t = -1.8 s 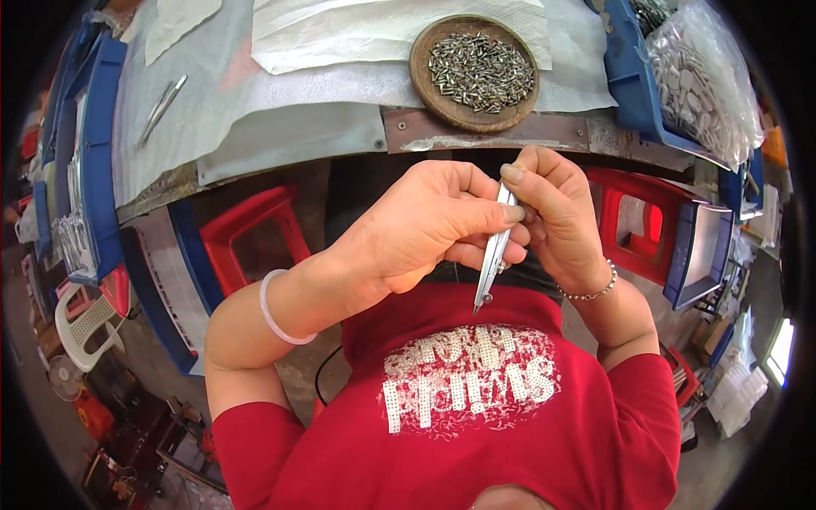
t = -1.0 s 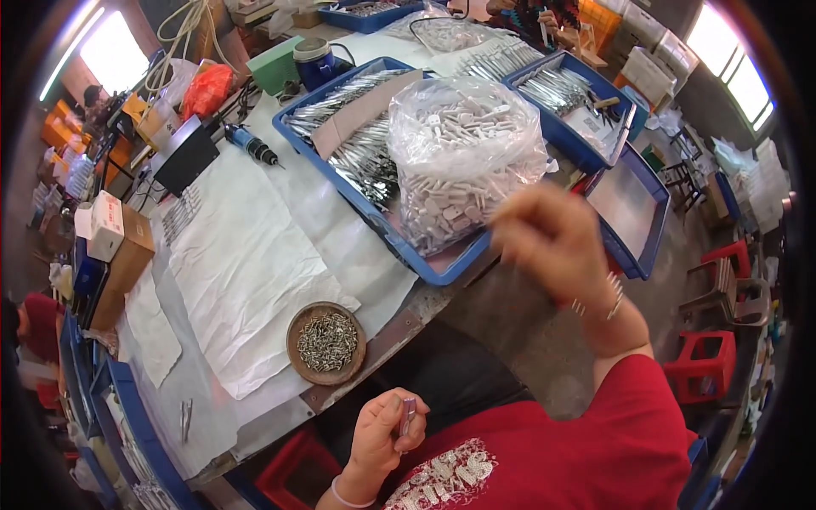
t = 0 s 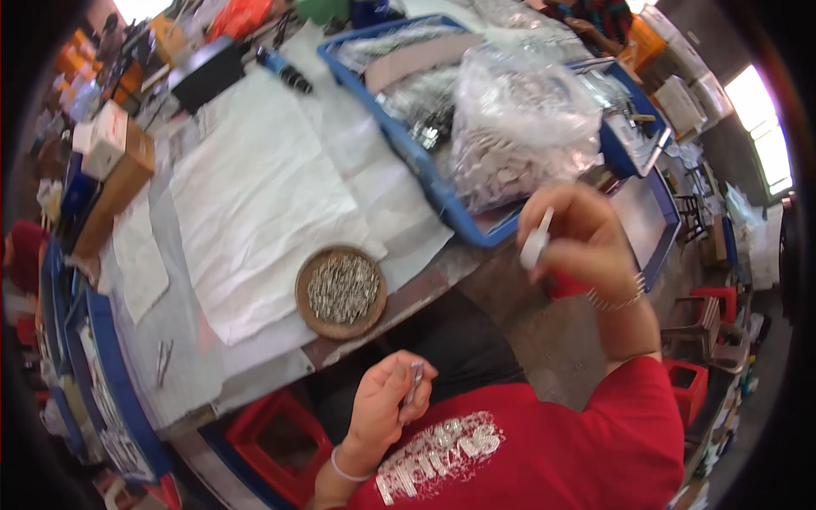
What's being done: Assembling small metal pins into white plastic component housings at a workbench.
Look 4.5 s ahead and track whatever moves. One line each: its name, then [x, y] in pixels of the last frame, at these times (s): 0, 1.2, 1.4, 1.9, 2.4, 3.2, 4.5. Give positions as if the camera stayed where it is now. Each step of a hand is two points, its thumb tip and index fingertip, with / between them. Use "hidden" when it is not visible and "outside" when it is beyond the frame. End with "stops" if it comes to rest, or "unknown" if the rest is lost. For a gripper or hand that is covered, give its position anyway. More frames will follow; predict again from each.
metal drawing compass body: [413, 385] [414, 403] [413, 412] [398, 405] [391, 404] [366, 399] [362, 388]
white plastic compass head: [535, 245] [411, 381] [411, 388] [386, 381] [377, 379] [358, 367] [354, 357]
left hand: [398, 364]/[429, 373] [404, 379]/[431, 388] [404, 379]/[434, 386] [376, 372]/[408, 382] [367, 368]/[397, 380] [336, 370]/[371, 374] [341, 369]/[366, 364]
right hand: [544, 248]/[535, 216] [423, 318]/[410, 331] [377, 323]/[381, 345] [337, 308]/[340, 328] [321, 315]/[326, 332] [350, 296]/[345, 288] [366, 367]/[367, 356]

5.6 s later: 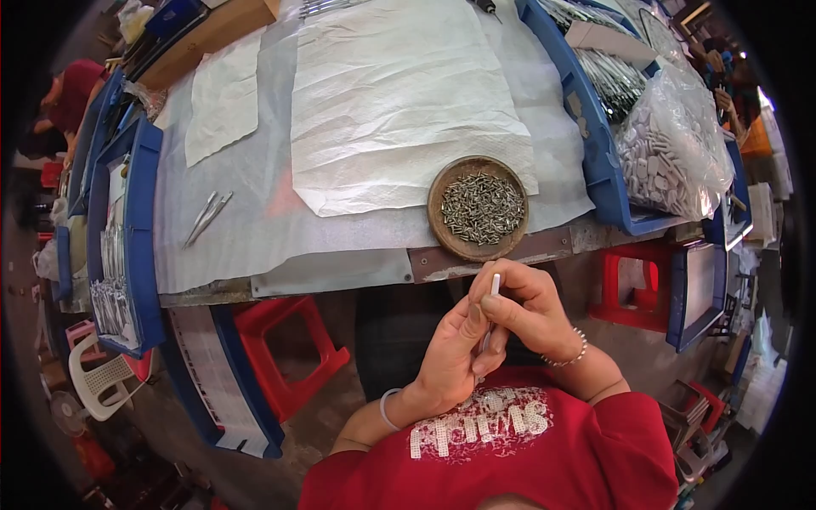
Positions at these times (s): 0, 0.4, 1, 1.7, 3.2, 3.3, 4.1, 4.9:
metal drawing compass body: [487, 334] [463, 331] [460, 328] [468, 324] [471, 344] [468, 343] outside [328, 18]
white plastic compass head: [493, 293] [465, 294] [465, 290] [475, 285] [484, 301] [481, 300] hidden hidden
small metal pin: hidden hidden [494, 265] [477, 283] [490, 303] [486, 302] hidden hidden
left hand: [471, 303]/[503, 302] [445, 295]/[480, 304] [440, 281]/[480, 290] [449, 284]/[478, 294] [469, 303]/[499, 297] [466, 303]/[497, 295] [288, 245]/[305, 204] [324, 269]/[327, 230]
right hand: [486, 300]/[480, 301] [509, 213]/[510, 199] [502, 259]/[502, 255] [482, 287]/[489, 275] [514, 252]/[503, 238] [514, 262]/[503, 248] outside [359, 8]/[356, 4]

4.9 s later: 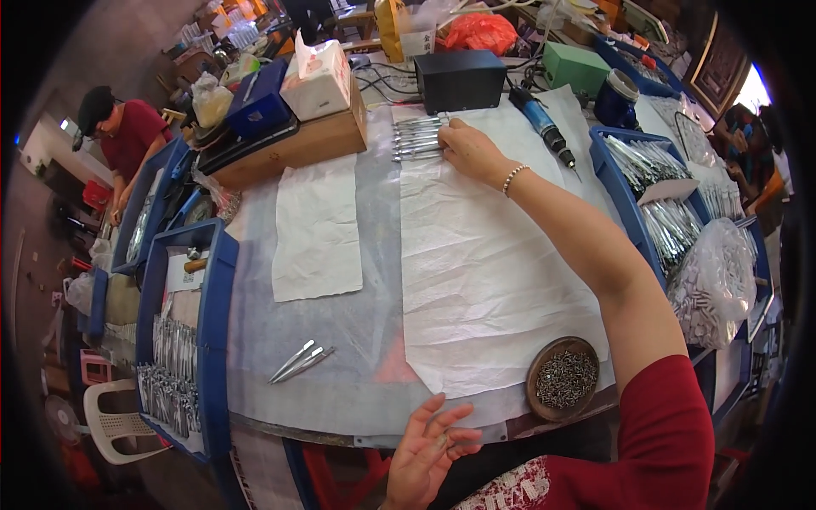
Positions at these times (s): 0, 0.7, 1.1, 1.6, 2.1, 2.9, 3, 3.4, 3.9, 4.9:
metal compass leg with needle: [293, 360] [293, 360] [293, 360] [293, 360] [296, 354] [420, 452] [479, 483] [527, 479] [548, 478] [553, 482]
left hand: [443, 437]/[436, 397] [429, 492]/[437, 479] [407, 485]/[418, 472] [351, 474]/[356, 462] [290, 365]/[290, 355] [425, 456]/[411, 450] [493, 477]/[475, 480] [526, 483]/[518, 481] [544, 487]/[543, 474] [550, 484]/[550, 477]
right hand: [450, 150]/[447, 146] [444, 168]/[447, 168] [428, 166]/[431, 152] [447, 140]/[451, 119] [614, 407]/[599, 392] [536, 494]/[528, 484] [534, 489]/[520, 471] [563, 457]/[555, 453] [556, 471]/[552, 466] [554, 467]/[554, 465]

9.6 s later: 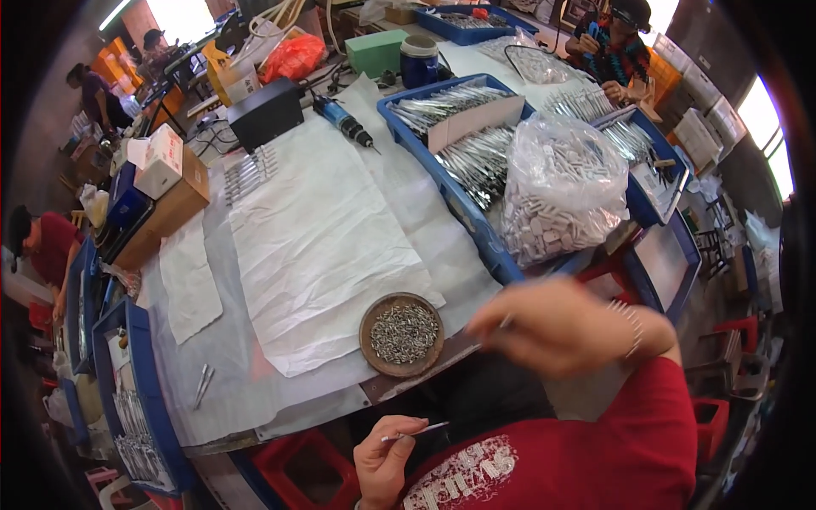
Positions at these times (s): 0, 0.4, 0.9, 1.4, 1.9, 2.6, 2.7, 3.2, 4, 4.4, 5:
metal compass leg with needle: [414, 432] [414, 431] [435, 418] [438, 418] [441, 430] [446, 430] [450, 424] [469, 424] [461, 426] [471, 424] [451, 437]
metal compass leg with lead holder: [505, 321] [446, 429] [439, 414] [444, 414] [446, 430] [451, 429] [456, 423] [472, 426] [464, 427] [475, 425] [455, 437]
white plastic compass head: hidden hidden hidden hidden hidden hidden hidden hidden [588, 134] [489, 385] [453, 407]
left hand: [414, 436]/[421, 423] [414, 430]/[410, 421] [433, 427]/[430, 420] [442, 429]/[435, 427] [438, 411]/[437, 410] [447, 405]/[448, 405] [450, 401]/[452, 401] [457, 402]/[480, 416] [449, 406]/[470, 417] [454, 401]/[487, 419] [435, 413]/[467, 420]
right hand: [496, 335]/[479, 316] [441, 418]/[434, 422] [437, 419]/[433, 410] [438, 423]/[439, 416] [426, 390]/[442, 395] [438, 383]/[446, 389] [443, 379]/[453, 387] [545, 339]/[543, 324] [591, 141]/[591, 136] [498, 384]/[486, 375] [464, 402]/[445, 399]

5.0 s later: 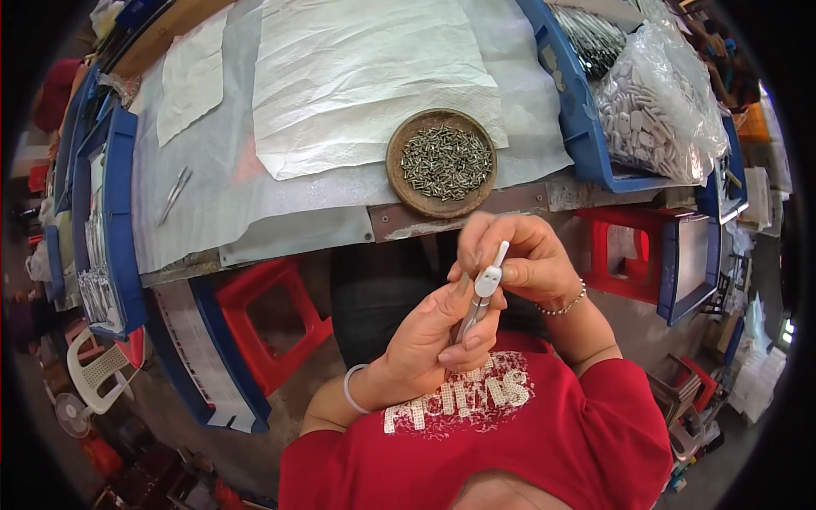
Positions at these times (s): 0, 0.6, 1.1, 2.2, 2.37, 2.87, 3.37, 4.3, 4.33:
metal compass leg with needle: [472, 319] [471, 312] [462, 307] [414, 291] [415, 289] [398, 283] [407, 280] [436, 275] [436, 275]
metal compass leg with lead holder: [477, 320] [475, 313] [467, 307] [418, 291] [418, 289] [401, 283] [410, 280] [439, 275] [440, 275]
white plastic compass head: [490, 277] [484, 283] [471, 274] [411, 250] [414, 248] [398, 244] [408, 240] [441, 237] [442, 237]
left hand: [462, 277]/[500, 302] [463, 277]/[497, 297] [445, 260]/[481, 288] [377, 247]/[428, 264] [380, 245]/[431, 261] [370, 242]/[415, 257] [383, 238]/[426, 252] [412, 231]/[451, 249] [412, 231]/[450, 250]
right hand: [512, 274]/[484, 261] [476, 177]/[472, 213] [452, 155]/[449, 192] [512, 253]/[524, 240] [520, 249]/[525, 227] [463, 165]/[453, 135] [463, 155]/[468, 151] [467, 258]/[471, 241] [463, 261]/[467, 245]

